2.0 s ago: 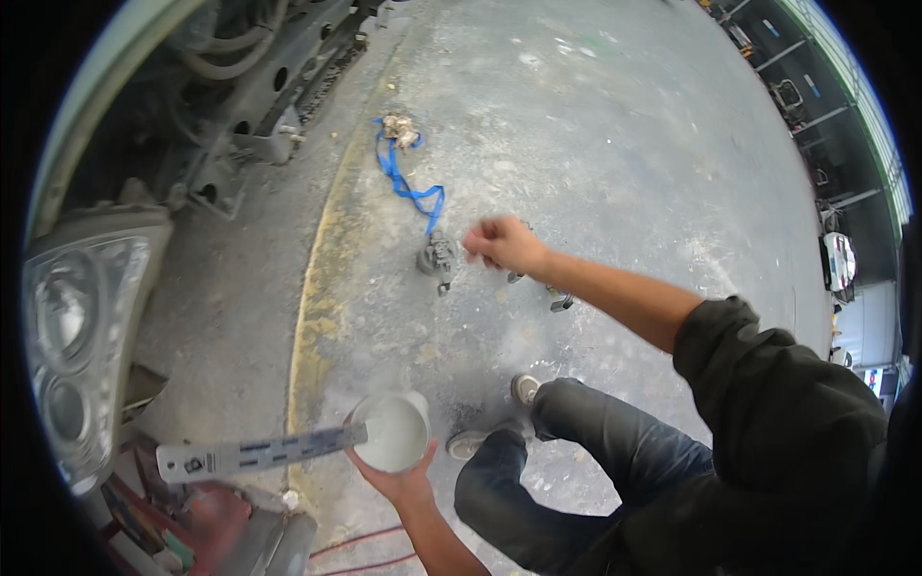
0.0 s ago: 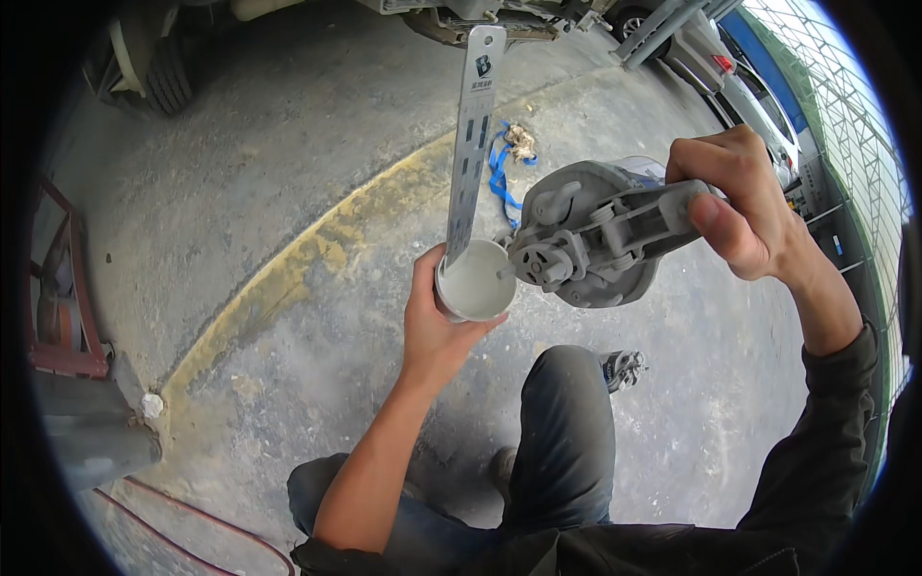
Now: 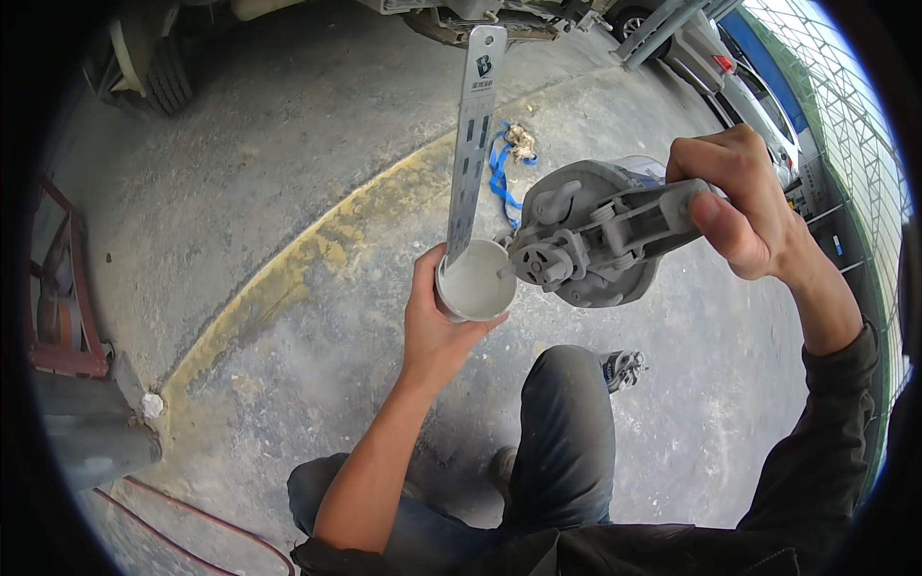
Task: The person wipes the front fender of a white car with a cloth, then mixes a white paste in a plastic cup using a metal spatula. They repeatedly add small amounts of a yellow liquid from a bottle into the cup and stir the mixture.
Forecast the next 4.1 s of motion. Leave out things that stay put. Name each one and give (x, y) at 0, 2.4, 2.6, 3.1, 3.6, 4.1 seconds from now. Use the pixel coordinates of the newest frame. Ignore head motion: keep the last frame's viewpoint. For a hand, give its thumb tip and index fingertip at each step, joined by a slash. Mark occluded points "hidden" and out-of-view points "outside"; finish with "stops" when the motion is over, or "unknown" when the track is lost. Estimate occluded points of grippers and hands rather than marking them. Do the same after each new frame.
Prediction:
plastic cup of white paint: (475, 281) (467, 309) (485, 323) (447, 322) (434, 318) (445, 314)
metal mixing spatula: (473, 144) (415, 192) (511, 174) (589, 207) (580, 238) (591, 267)
gray tint can with pouring lid: (598, 233) (505, 257) stops
left hand: (507, 313)/(456, 247) (485, 342)/(446, 273) (505, 362)/(477, 285) (486, 350)/(437, 277) (472, 350)/(425, 276) (476, 350)/(435, 275)
right hand: (695, 203)/(698, 191) (574, 227)/(562, 204) (509, 162)/(479, 201) (600, 217)/(507, 296) (614, 248)/(504, 311) (657, 258)/(534, 308)

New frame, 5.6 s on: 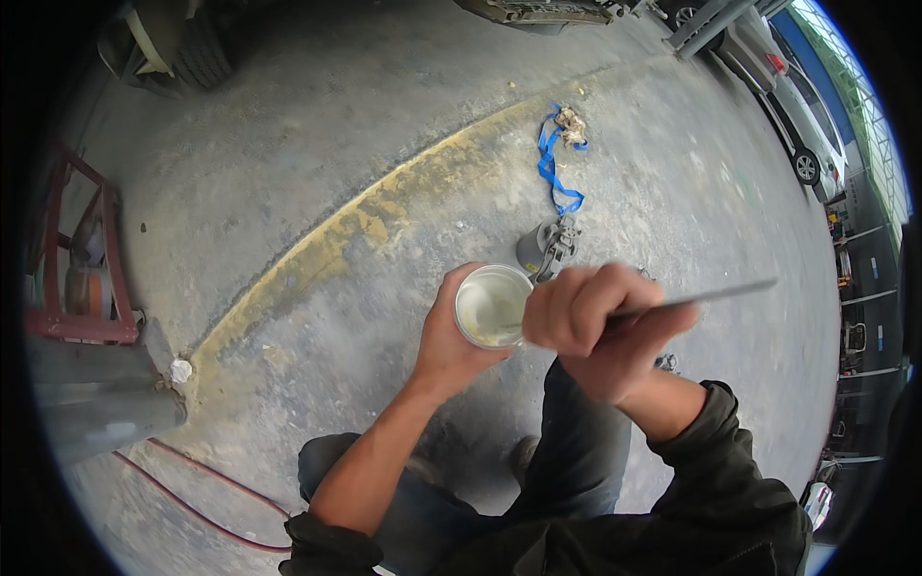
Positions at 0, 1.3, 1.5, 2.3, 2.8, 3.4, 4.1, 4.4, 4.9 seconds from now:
plastic cup of white paint: (494, 307) (502, 334) (496, 396) (475, 294) (485, 305) (555, 437) hidden hidden hidden
metal mixing spatula: (641, 310) (651, 277) (574, 262) (600, 333) (611, 335) (819, 151) hidden hidden hidden
left hand: (513, 343)/(483, 267) (508, 385)/(509, 296) (476, 433)/(508, 342) (497, 339)/(471, 257) (504, 344)/(481, 264) (521, 476)/(591, 340) unknown
right hand: (718, 288)/(597, 320) (742, 240)/(605, 344) (671, 161)/(544, 360) (707, 318)/(560, 331) (709, 321)/(573, 331) unknown

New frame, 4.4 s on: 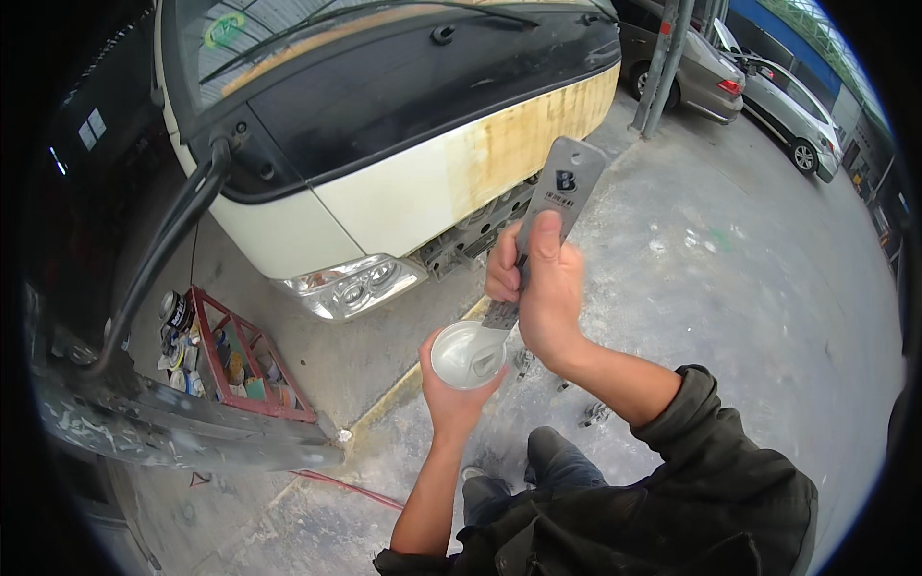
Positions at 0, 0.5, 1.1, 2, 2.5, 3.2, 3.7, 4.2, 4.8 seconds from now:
plastic cup of white paint: (468, 356) (519, 369) (533, 332) (520, 359) (528, 387) (504, 364) (517, 330) (462, 346) (409, 294)
metal mixing spatula: (540, 235) (578, 229) (629, 178) (606, 271) (598, 231) (559, 233) (559, 143) (505, 247) (393, 206)
left hand: (510, 367)/(449, 328) (521, 413)/(522, 329) (574, 344)/(517, 283) (564, 342)/(519, 295) (522, 421)/(542, 328) (513, 393)/(499, 317) (544, 355)/(495, 294) (504, 365)/(444, 310) (437, 305)/(387, 278)
right hand: (548, 218)/(507, 280) (608, 154)/(580, 307) (645, 163)/(610, 256) (649, 215)/(590, 313) (639, 149)/(588, 317) (587, 146)/(554, 319) (596, 99)/(527, 234) (557, 198)/(478, 309) (380, 242)/(382, 244)

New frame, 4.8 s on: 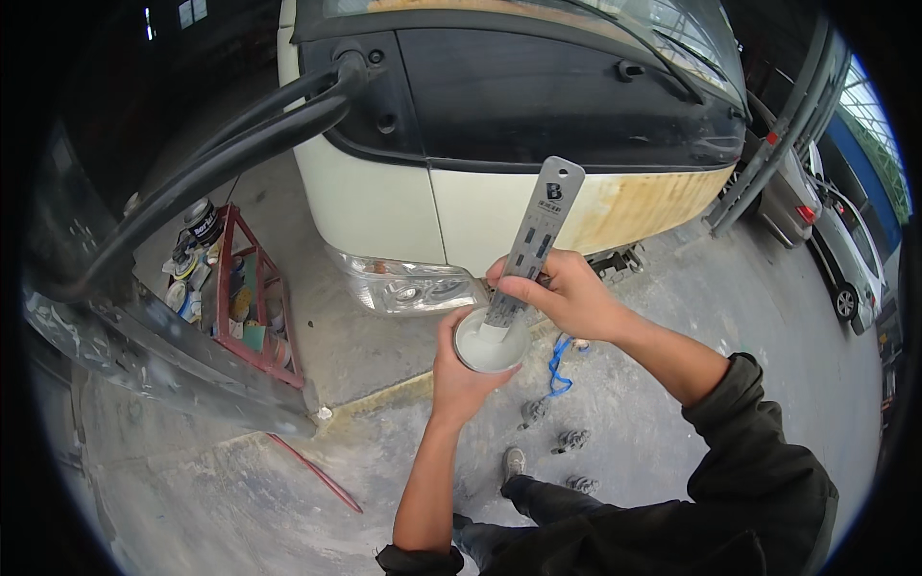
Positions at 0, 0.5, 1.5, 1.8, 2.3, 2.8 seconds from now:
plastic cup of white paint: (491, 340) (461, 260) (452, 243) stops
metal mixing spatula: (532, 245) (480, 178) (475, 162) (470, 161) (454, 157) (450, 158)
left hand: (519, 365)/(470, 310) (486, 282)/(452, 243) (480, 261)/(447, 223) stops
right hand: (503, 282)/(496, 281) (469, 211)/(476, 210) (469, 174)/(479, 184) (461, 185)/(469, 192) (451, 134)/(464, 150) (447, 130)/(459, 149)

